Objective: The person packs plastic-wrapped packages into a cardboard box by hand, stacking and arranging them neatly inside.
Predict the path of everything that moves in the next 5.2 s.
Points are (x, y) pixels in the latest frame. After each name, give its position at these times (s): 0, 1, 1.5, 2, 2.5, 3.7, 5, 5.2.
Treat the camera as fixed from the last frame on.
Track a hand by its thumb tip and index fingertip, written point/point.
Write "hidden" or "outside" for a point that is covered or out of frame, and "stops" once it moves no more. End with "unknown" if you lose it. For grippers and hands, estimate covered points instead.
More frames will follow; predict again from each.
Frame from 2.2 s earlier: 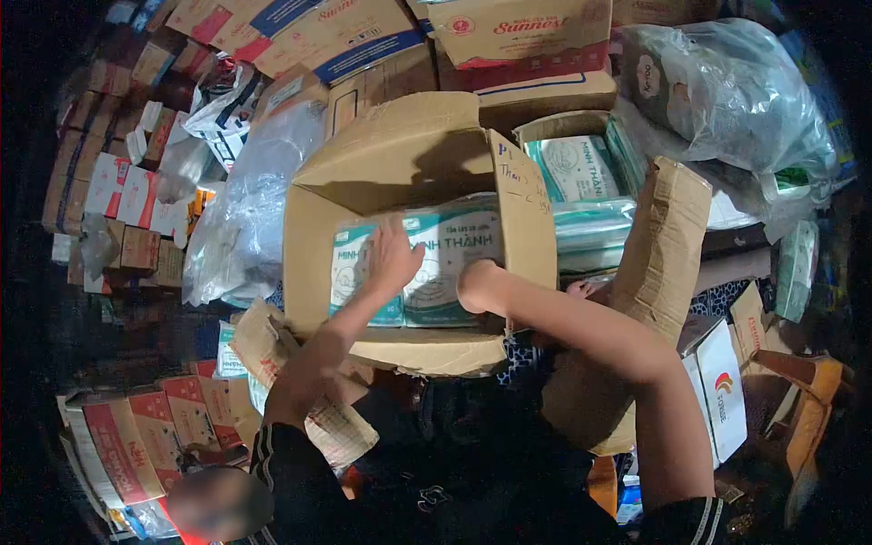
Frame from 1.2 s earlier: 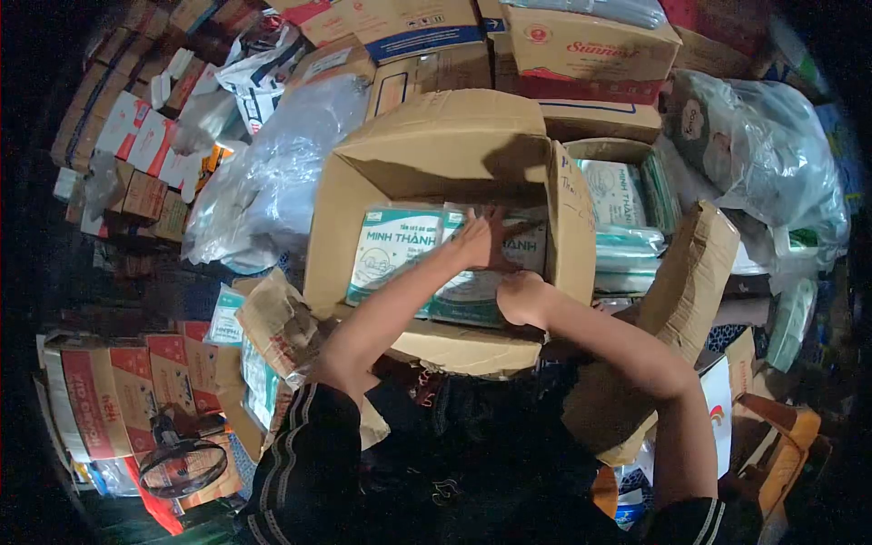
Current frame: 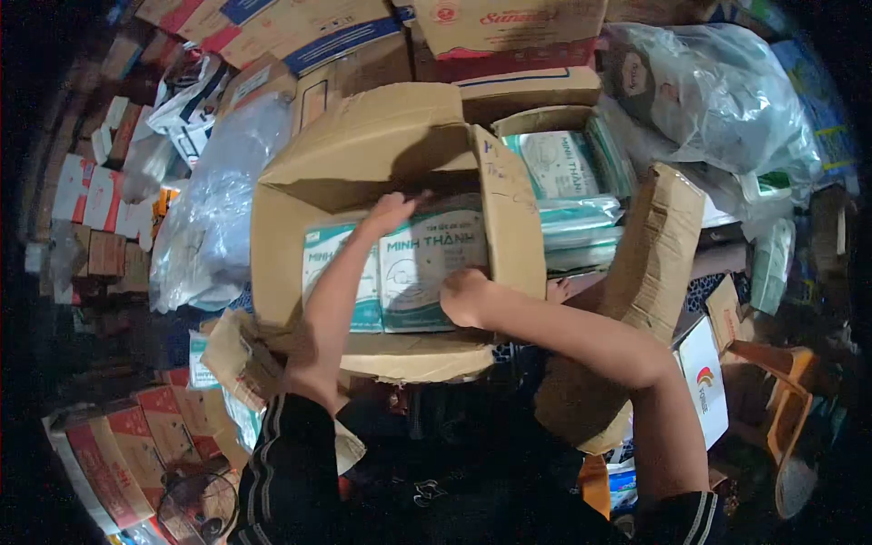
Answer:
teal and white Minh Thanh package: (556, 166) (556, 166) (556, 166) (556, 166) (564, 168) (546, 47) (340, 278) (340, 277)
left hand: (419, 195)/(404, 207) (393, 236)/(381, 217) (400, 232)/(382, 218) (486, 149)/(484, 134) (556, 163)/(545, 133) (521, 38)/(496, 17) (305, 297)/(299, 286) (312, 297)/(306, 286)
right hand: (456, 308)/(459, 303) (454, 310)/(452, 301) (453, 309)/(454, 302) (444, 179)/(454, 172) (512, 111)/(520, 119) (579, 61)/(622, 59) (376, 328)/(377, 285) (384, 334)/(382, 283)

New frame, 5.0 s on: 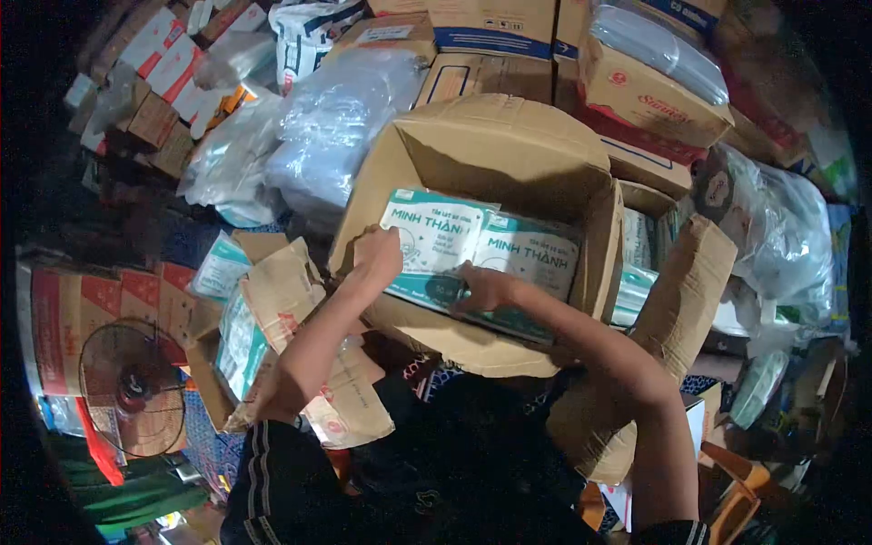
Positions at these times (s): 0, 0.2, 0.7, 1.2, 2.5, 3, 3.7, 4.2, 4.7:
teal and white Minh Thanh package: (673, 244) (673, 244) (673, 244) (673, 244) (673, 244) (672, 242) (669, 240) (685, 237) (597, 196)
left hand: (392, 250)/(388, 237) (396, 253)/(392, 241) (417, 271)/(432, 231) (440, 282)/(449, 237) (457, 305)/(469, 278) (461, 305)/(475, 276) (465, 302)/(478, 268) (468, 304)/(477, 272) (495, 265)/(484, 192)
right hand: (452, 308)/(460, 270) (458, 316)/(469, 270) (453, 316)/(470, 278) (531, 338)/(531, 307) (536, 324)/(530, 315) (632, 230)/(636, 225) (667, 270)/(684, 266) (706, 230)/(711, 221) (715, 211)/(721, 194)

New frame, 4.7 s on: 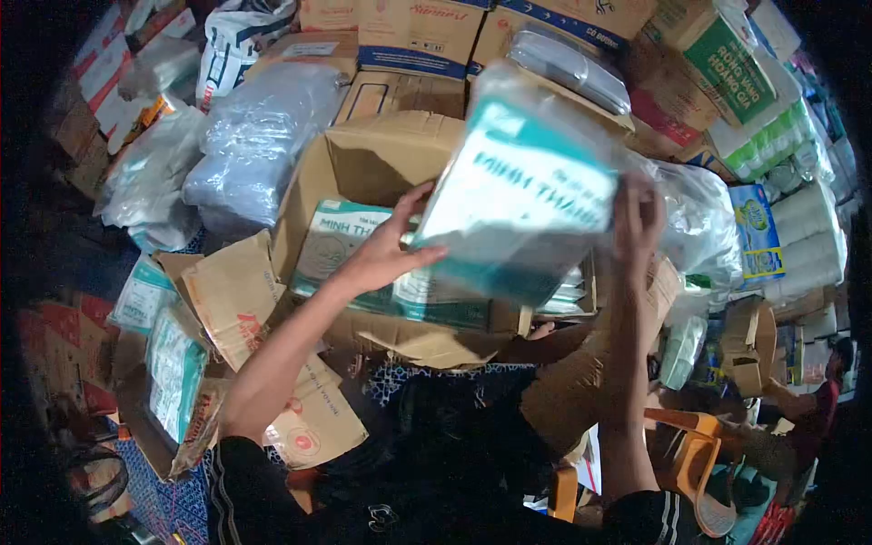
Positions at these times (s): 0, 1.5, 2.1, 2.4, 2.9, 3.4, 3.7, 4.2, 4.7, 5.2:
teal and white Minh Thanh package: (525, 191) (447, 268) stops
teal and white Minh Thanh package: (558, 271) (558, 271) (558, 271) (558, 271) (558, 271) (558, 271) (558, 278) (566, 236) (610, 213) (506, 274)
left hand: (445, 253)/(428, 192) (405, 281)/(414, 249) (404, 315)/(427, 258) (401, 320)/(432, 259) (397, 321)/(409, 271) (404, 321)/(431, 260) (405, 321)/(432, 260) (404, 321)/(429, 260) (440, 272)/(440, 251) (455, 258)/(456, 249)
right hand: (624, 194)/(629, 181) (469, 291)/(461, 242) (466, 293)/(457, 239) (468, 323)/(457, 253) (474, 270)/(467, 246) (550, 251)/(547, 238) (541, 266)/(542, 266) (589, 224)/(588, 224) (687, 205)/(676, 191) (525, 194)/(493, 181)

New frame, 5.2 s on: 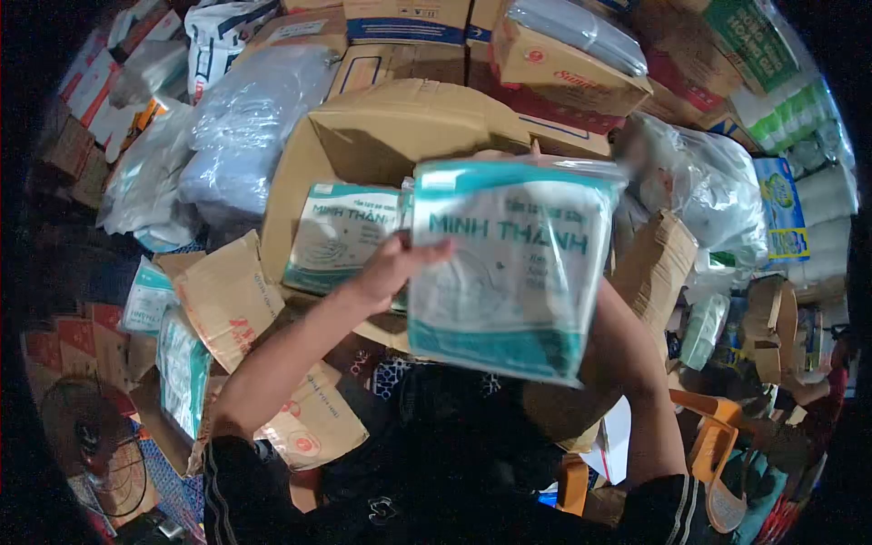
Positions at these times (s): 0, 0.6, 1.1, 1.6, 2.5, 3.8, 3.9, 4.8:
teal and white Minh Thanh package: (507, 267) (419, 205) (368, 214) (354, 238) (350, 235) (329, 230) stops
teal and white Minh Thanh package: hidden hidden hidden hidden hidden (584, 258) (584, 249) (615, 169)
left hand: (449, 248)/(452, 235) (384, 184)/(370, 167) (330, 182)/(314, 161) (326, 227)/(313, 195) (380, 254)/(340, 199) (566, 238)/(559, 237) (582, 226)/(573, 223) (586, 129)/(556, 111)
right hand: (530, 168)/(492, 153) (473, 215)/(463, 211) (401, 242)/(406, 249) (383, 259)/(403, 251) (526, 189)/(536, 192) (575, 260)/(579, 253) (582, 253)/(589, 244) (654, 161)/(633, 154)

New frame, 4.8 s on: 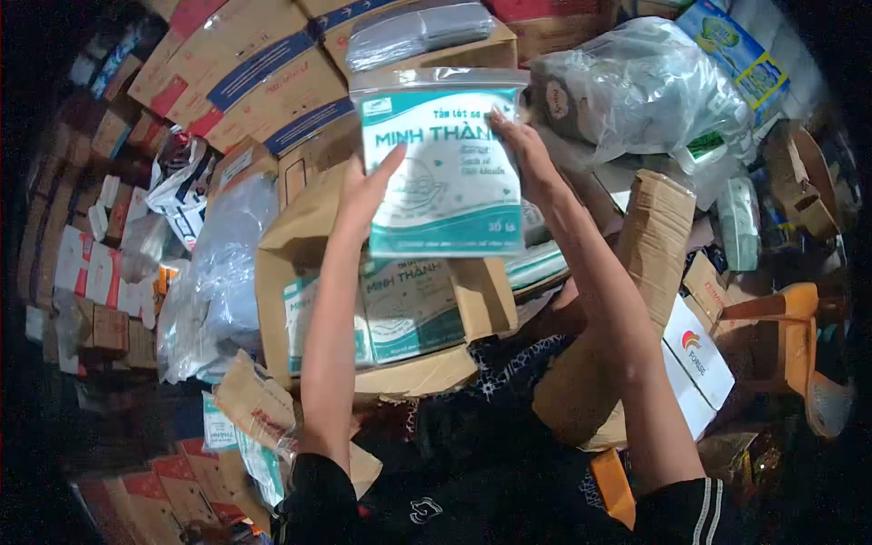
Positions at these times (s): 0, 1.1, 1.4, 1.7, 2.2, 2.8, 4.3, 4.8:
teal and white Minh Thanh package: (441, 166) (385, 296) (392, 299) (394, 301) (397, 303) (402, 301) stops
teal and white Minh Thanh package: hidden (539, 253) (539, 253) (539, 253) (539, 253) (539, 253) (533, 222) (476, 115)
left hand: (401, 150)/(388, 147) (368, 299)/(348, 290) (373, 291)/(346, 270) (402, 274)/(377, 245) (400, 262)/(386, 253) (393, 251)/(384, 260) (381, 230)/(376, 229) (381, 156)/(379, 146)
right hand: (491, 120)/(476, 128) (424, 269)/(421, 248) (432, 296)/(423, 259) (438, 285)/(411, 244) (433, 289)/(403, 247) (439, 313)/(398, 253) (536, 180)/(538, 184) (495, 107)/(494, 91)

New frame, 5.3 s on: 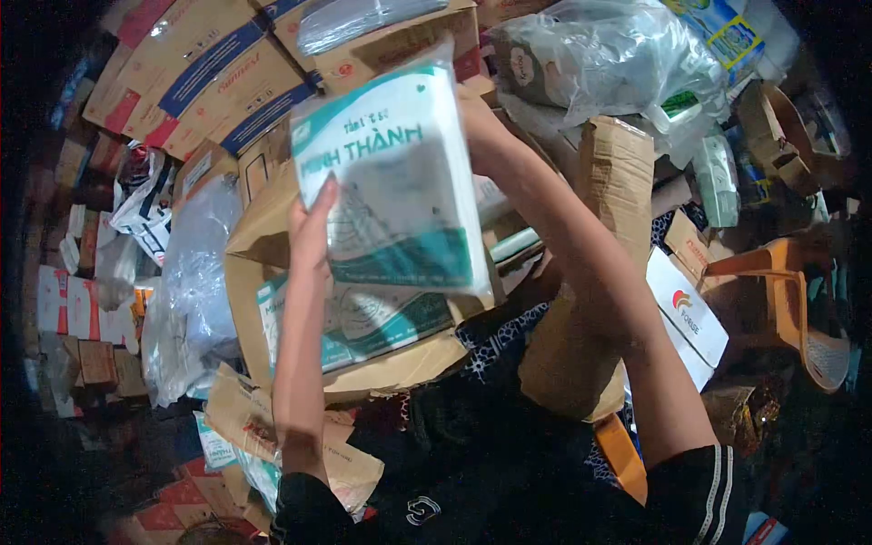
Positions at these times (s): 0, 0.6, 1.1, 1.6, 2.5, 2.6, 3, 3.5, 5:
teal and white Minh Thanh package: (388, 180) (295, 299) (307, 311) (314, 308) (295, 312) stops
teal and white Minh Thanh package: (515, 247) (515, 247) (515, 247) (515, 247) (515, 247) (515, 247) (538, 233) (521, 226) (409, 143)
left hand: (331, 181)/(333, 174) (254, 301)/(231, 294) (265, 323)/(242, 314) (272, 338)/(261, 317) (304, 297)/(306, 288) (363, 269)/(364, 260) (523, 232)/(519, 230) (504, 223)/(503, 221) (336, 128)/(332, 136)
right hand: (414, 87)/(392, 95) (324, 303)/(329, 284) (321, 315)/(333, 312) (328, 318)/(331, 291) (436, 184)/(421, 157) (440, 161)/(429, 135) (491, 128)/(499, 112) (510, 127)/(524, 108) (456, 108)/(440, 91)

